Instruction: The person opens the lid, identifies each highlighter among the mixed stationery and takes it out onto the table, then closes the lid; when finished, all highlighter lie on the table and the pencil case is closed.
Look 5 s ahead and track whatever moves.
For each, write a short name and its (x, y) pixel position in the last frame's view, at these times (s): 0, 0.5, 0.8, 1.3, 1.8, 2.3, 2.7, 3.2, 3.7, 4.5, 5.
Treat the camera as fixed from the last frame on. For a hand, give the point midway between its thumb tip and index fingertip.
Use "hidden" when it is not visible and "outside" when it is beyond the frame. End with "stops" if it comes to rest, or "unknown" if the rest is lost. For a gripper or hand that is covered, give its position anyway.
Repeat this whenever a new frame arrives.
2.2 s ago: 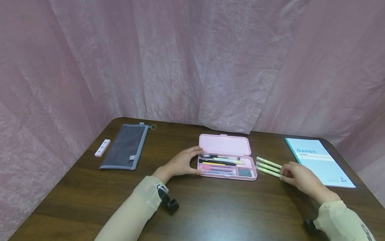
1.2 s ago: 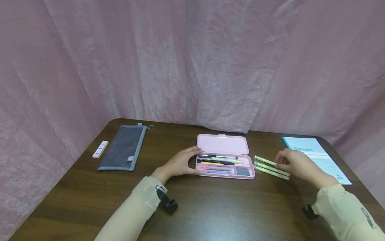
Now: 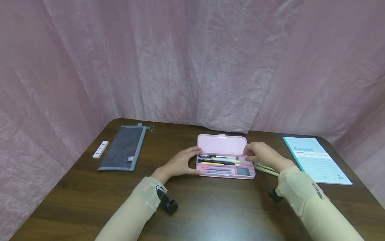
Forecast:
pale mint-green highlighter: (227, 160) (227, 160) (226, 160) (227, 159) (229, 159) (234, 156) (242, 154) (253, 155) (266, 161) (275, 173) (274, 176)
right hand: (243, 158) (236, 161) (237, 162) (237, 161) (240, 160) (245, 157) (253, 158) (265, 159) (277, 166) (287, 179) (285, 182)

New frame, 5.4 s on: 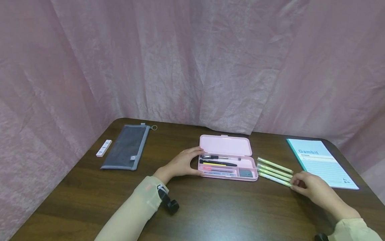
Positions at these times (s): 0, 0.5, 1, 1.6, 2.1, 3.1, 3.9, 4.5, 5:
right hand: (288, 186) (289, 186) (289, 178) (271, 164) (251, 161) (229, 173) (227, 175) (226, 174) (231, 172)

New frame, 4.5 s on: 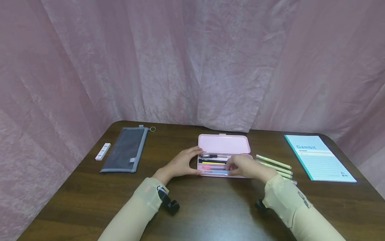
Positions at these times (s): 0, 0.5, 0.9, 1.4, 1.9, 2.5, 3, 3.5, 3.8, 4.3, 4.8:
blue highlighter: (219, 171) (221, 169) (228, 163) (245, 160) (260, 162) (271, 174) (276, 177) (277, 180) (277, 181) (282, 183) (282, 183)
right hand: (225, 173) (230, 170) (239, 164) (254, 163) (269, 167) (281, 179) (285, 182) (285, 186) (285, 186) (282, 179) (271, 167)

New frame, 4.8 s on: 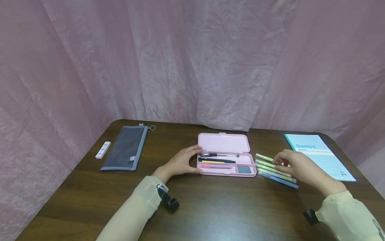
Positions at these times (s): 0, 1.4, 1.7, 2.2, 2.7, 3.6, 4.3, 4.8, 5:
pink highlighter: (217, 166) (217, 166) (217, 166) (217, 167) (216, 168) (217, 166) (230, 163) (243, 164) (248, 165)
right hand: (271, 166) (230, 164) (224, 165) (221, 168) (221, 169) (225, 166) (240, 164) (251, 167) (256, 169)

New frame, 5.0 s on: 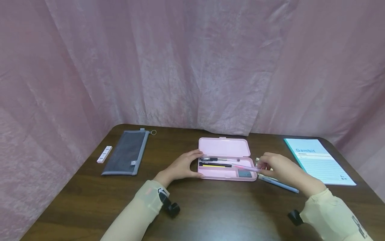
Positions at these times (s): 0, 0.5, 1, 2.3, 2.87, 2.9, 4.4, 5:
pink highlighter: (248, 169) (262, 174) (274, 182) (277, 186) (277, 187) (277, 187) (274, 185) (274, 185)
right hand: (256, 172) (269, 178) (280, 185) (282, 191) (280, 191) (280, 191) (255, 156) (248, 152)

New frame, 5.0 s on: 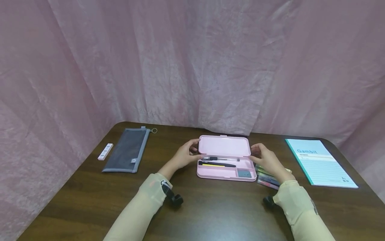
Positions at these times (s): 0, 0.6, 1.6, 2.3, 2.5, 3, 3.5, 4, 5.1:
left hand: (201, 147) (199, 149) (198, 148) (199, 150) (199, 151) (199, 152) (200, 153) (201, 154) (208, 160)
right hand: (248, 152) (247, 152) (250, 153) (249, 155) (249, 156) (251, 157) (252, 152) (250, 155) (243, 165)

